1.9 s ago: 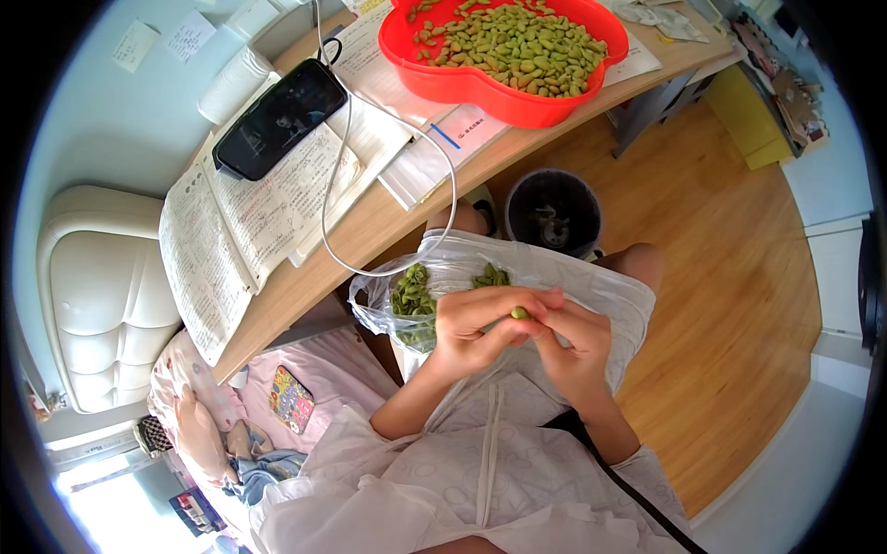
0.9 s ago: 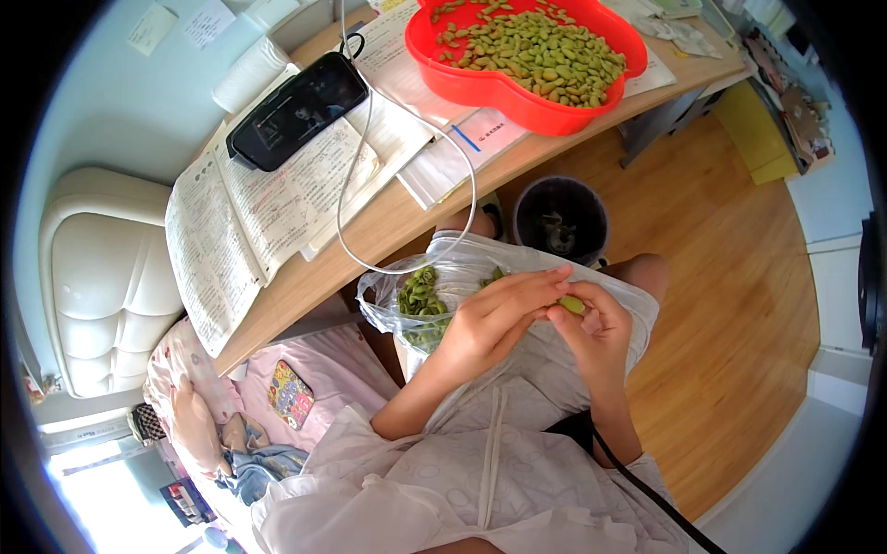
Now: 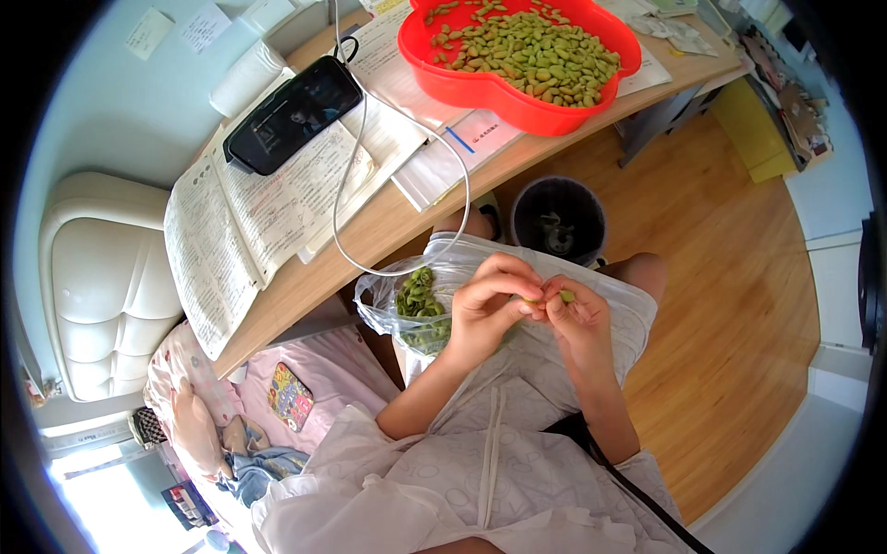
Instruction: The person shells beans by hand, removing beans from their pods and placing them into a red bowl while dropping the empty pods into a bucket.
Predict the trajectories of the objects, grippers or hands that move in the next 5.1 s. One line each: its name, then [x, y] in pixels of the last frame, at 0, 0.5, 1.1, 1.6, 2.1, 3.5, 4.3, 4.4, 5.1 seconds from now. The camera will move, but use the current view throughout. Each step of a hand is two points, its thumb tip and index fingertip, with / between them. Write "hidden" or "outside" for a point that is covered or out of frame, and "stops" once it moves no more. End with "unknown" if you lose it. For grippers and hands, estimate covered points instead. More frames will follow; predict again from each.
green bean pod: [534, 302] [541, 283] [551, 282] [550, 293] [548, 304] [545, 281] [550, 300] stops
left hand: [541, 306]/[543, 291] [536, 290]/[535, 274] [536, 288]/[534, 279] [539, 311]/[549, 290] [541, 314]/[554, 288] [537, 289]/[543, 262] [534, 295]/[546, 287] [538, 303]/[550, 292] [538, 305]/[538, 289]
right hand: [549, 293]/[539, 280] [586, 226]/[580, 205] [558, 289]/[547, 274] [553, 302]/[548, 288] [550, 305]/[551, 291] [552, 284]/[558, 275] [542, 303]/[551, 274] [540, 311]/[547, 278] [550, 304]/[556, 286]

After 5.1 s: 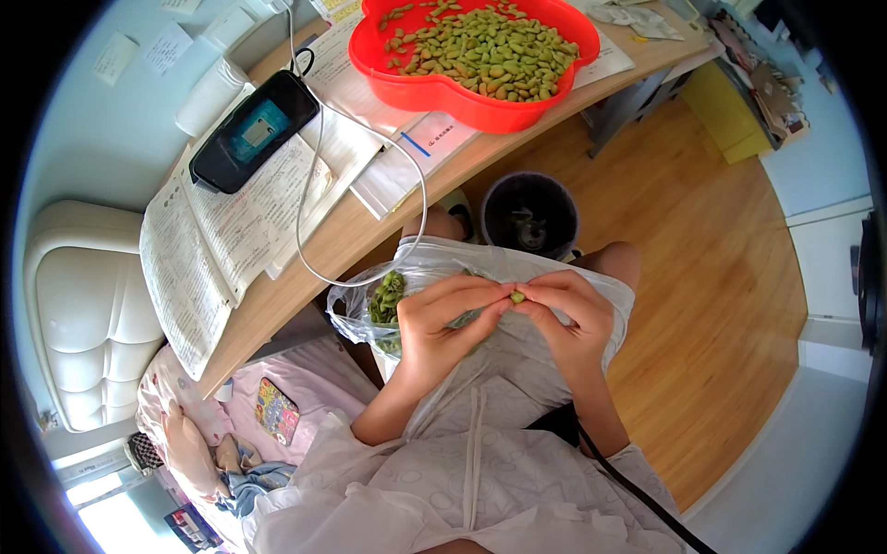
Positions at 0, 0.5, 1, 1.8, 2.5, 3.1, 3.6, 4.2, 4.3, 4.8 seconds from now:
green bean pod: [517, 296] [513, 305] [518, 304] [518, 282] [522, 289] [526, 293] [530, 286] [536, 280] [543, 274] [557, 256]
left hand: [504, 304]/[503, 288] [494, 303]/[496, 294] [507, 305]/[507, 291] [507, 283]/[497, 271] [523, 298]/[513, 271] [517, 294]/[516, 278] [514, 285]/[512, 271] [511, 280]/[508, 266] [509, 276]/[509, 261] [526, 213]/[535, 201]
right hand: [517, 302]/[521, 284] [518, 307]/[516, 289] [516, 305]/[517, 288] [517, 293]/[519, 268] [527, 289]/[525, 274] [532, 292]/[529, 277] [522, 294]/[526, 270] [534, 289]/[539, 264] [536, 287]/[543, 264] [557, 264]/[558, 239]

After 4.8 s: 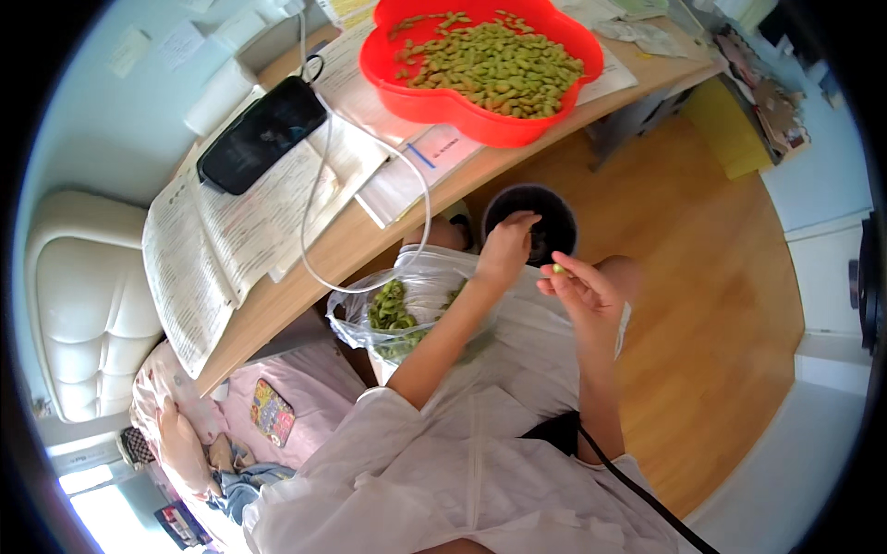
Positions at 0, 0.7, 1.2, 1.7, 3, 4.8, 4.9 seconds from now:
green bean pod: [557, 269] [557, 251] [557, 240] [548, 240] [523, 262] hidden hidden
left hand: [528, 226]/[537, 214] [540, 311]/[543, 298] [519, 236]/[517, 226] [539, 256]/[543, 224] [517, 269]/[520, 247] [463, 302]/[465, 295] [465, 300]/[467, 292]
right hand: [557, 276]/[558, 252] [540, 317]/[539, 291] [558, 239]/[554, 235] [548, 245]/[549, 231] [523, 265]/[517, 258] [498, 321]/[493, 319] [499, 321]/[495, 319]

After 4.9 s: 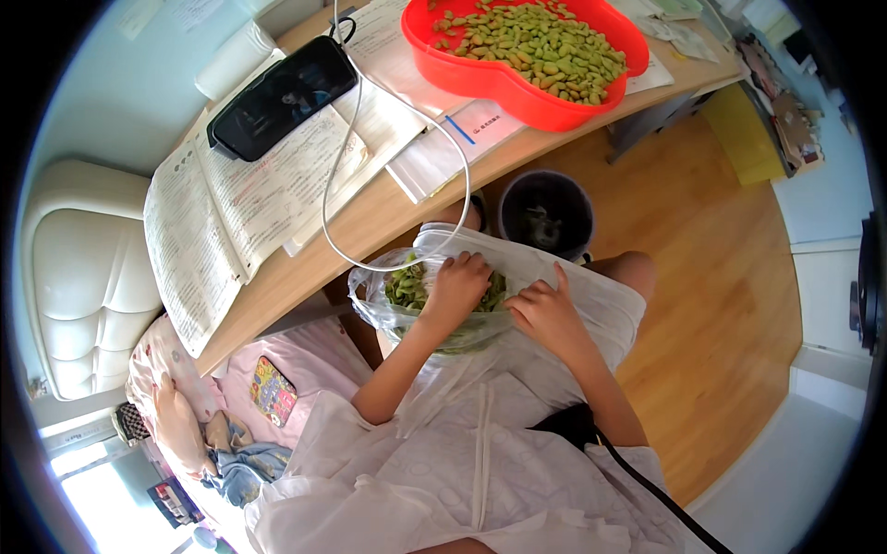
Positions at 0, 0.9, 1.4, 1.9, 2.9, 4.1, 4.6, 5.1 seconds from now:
green bean pod: hidden [511, 277] [524, 288] [526, 294] [538, 308] [528, 293] [528, 294] [535, 297]
left hand: [482, 284]/[484, 276] [502, 281]/[502, 272] [526, 298]/[531, 282] [540, 302]/[552, 296] [545, 309]/[551, 315] [528, 303]/[528, 279] [528, 302]/[517, 287] [529, 309]/[525, 298]
right hand: [516, 308]/[512, 306] [516, 289]/[515, 275] [521, 302]/[519, 282] [529, 305]/[530, 288] [535, 312]/[536, 303] [524, 308]/[522, 288] [537, 300]/[519, 284] [543, 297]/[513, 285]

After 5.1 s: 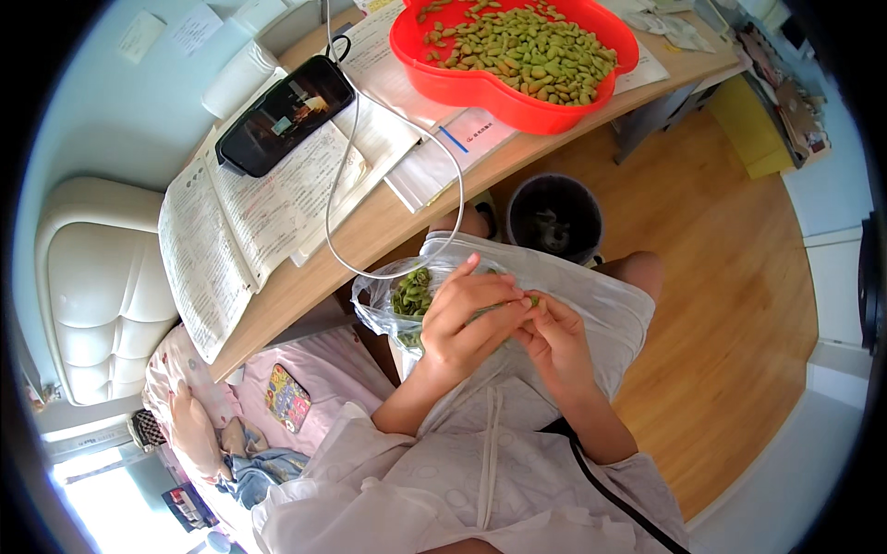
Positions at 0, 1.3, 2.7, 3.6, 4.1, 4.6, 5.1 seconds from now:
green bean pod: [532, 301] [538, 310] hidden [539, 317] [539, 311] [545, 308] [567, 294]
left hand: [526, 312]/[521, 301] [530, 336]/[529, 314] [535, 311]/[536, 296] [532, 316]/[531, 304] [562, 46]/[559, 43] [527, 26]/[526, 36] [560, 292]/[575, 271]
right hand: [541, 300]/[512, 290] [549, 292]/[532, 291] [547, 298]/[546, 300] [543, 296]/[543, 292] [546, 294]/[546, 297] [554, 289]/[550, 291] [579, 281]/[582, 272]

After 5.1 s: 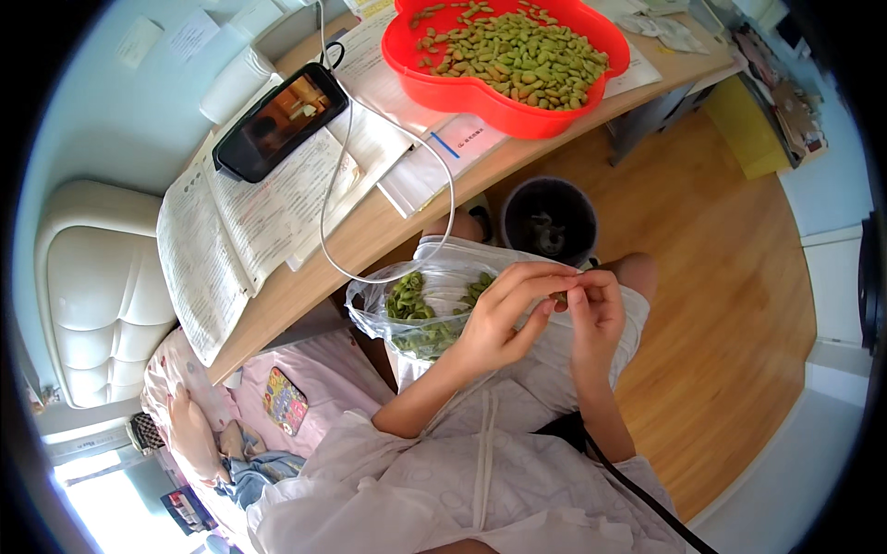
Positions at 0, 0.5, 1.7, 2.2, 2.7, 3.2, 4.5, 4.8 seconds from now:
green bean pod: [559, 298] [552, 296] [526, 326] [529, 331] [526, 331] [515, 311] [512, 289] [518, 290]
left hand: [551, 296]/[566, 275] [540, 316]/[542, 301] [518, 328]/[526, 309] [511, 330]/[520, 311] [507, 329]/[517, 317] [510, 326]/[496, 309] [506, 296]/[504, 289] [513, 295]/[505, 289]
right hand: [570, 285]/[573, 275] [566, 292]/[553, 275] [534, 320]/[518, 314] [533, 317]/[512, 313] [537, 313]/[511, 314] [521, 325]/[518, 300] [519, 303]/[522, 283] [527, 296]/[528, 281]

